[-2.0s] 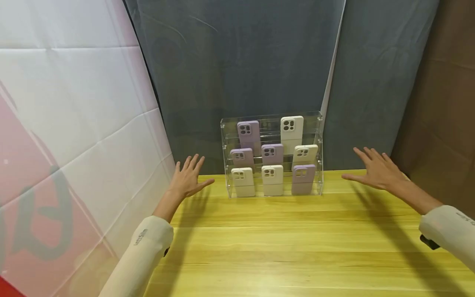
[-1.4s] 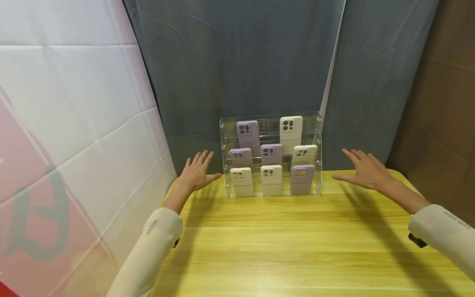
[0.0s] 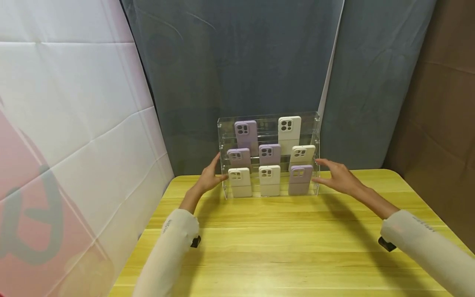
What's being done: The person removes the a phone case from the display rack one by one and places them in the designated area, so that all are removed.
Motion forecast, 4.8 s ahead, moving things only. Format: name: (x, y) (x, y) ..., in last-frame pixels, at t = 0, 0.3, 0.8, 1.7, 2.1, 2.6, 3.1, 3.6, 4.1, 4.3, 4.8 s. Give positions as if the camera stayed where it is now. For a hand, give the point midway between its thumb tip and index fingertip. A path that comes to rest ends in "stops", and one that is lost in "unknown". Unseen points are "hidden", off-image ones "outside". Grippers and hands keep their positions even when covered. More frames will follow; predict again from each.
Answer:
purple phone case: (300, 180) (300, 180) (300, 180) (299, 175) (301, 170) (301, 166) (290, 177) (270, 185) (251, 200) (246, 205) (236, 212)
right hand: (303, 169) (302, 169) (298, 169) (299, 166) (301, 161) (300, 155) (288, 161) (268, 167) (247, 182) (242, 186) (232, 192)

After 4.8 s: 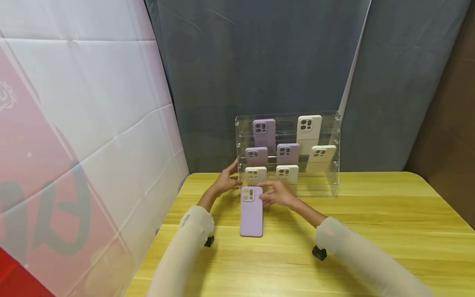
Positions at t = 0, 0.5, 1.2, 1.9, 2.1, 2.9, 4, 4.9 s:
purple phone case: (252, 211) (240, 217) (231, 220) (228, 221) stops
right hand: (248, 191) (239, 196) (232, 200) (228, 203) (228, 203) (230, 204) (249, 198) (277, 190)

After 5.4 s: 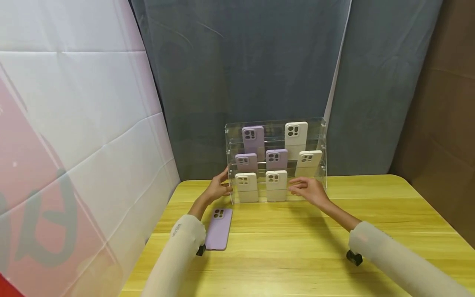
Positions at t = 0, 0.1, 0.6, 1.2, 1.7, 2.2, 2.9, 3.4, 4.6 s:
white phone case: (276, 186) (276, 186) (276, 186) (276, 186) (275, 184) (273, 174) (266, 181) (259, 196) (242, 221)
right hand: (279, 185) (280, 184) (280, 178) (275, 176) (275, 173) (273, 165) (267, 168) (258, 177) (241, 201)

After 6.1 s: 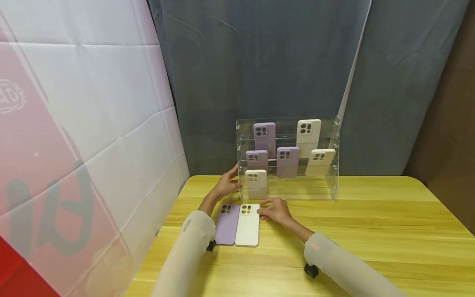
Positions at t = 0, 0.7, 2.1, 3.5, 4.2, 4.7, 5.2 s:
white phone case: (257, 185) (257, 185) (257, 185) (258, 177) (262, 181) (267, 195) (269, 205)
right hand: (248, 208) (250, 207) (255, 177) (255, 170) (259, 170) (263, 176) (266, 185)

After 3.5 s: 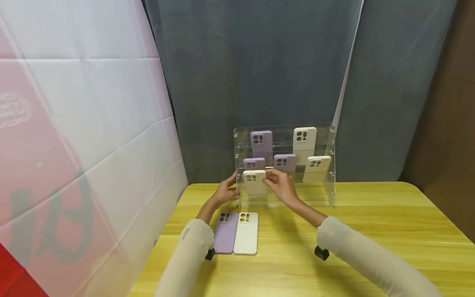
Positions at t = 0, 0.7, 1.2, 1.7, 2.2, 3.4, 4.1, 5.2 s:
white phone case: (255, 183) (259, 188) (264, 201) (267, 211) (268, 218) (269, 232) stops
right hand: (253, 176) (257, 176) (261, 182) (264, 192) (265, 199) (266, 213) (267, 215) (283, 201)

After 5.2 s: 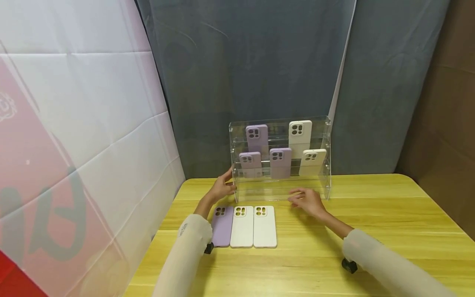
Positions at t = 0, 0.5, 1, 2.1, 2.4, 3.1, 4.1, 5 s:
white phone case: (312, 163) (312, 163) (312, 163) (312, 163) (312, 163) (311, 159) (314, 160) (300, 187)
right hand: (279, 195) (296, 184) (304, 175) (315, 158) (314, 156) (312, 154) (309, 152) (296, 177)

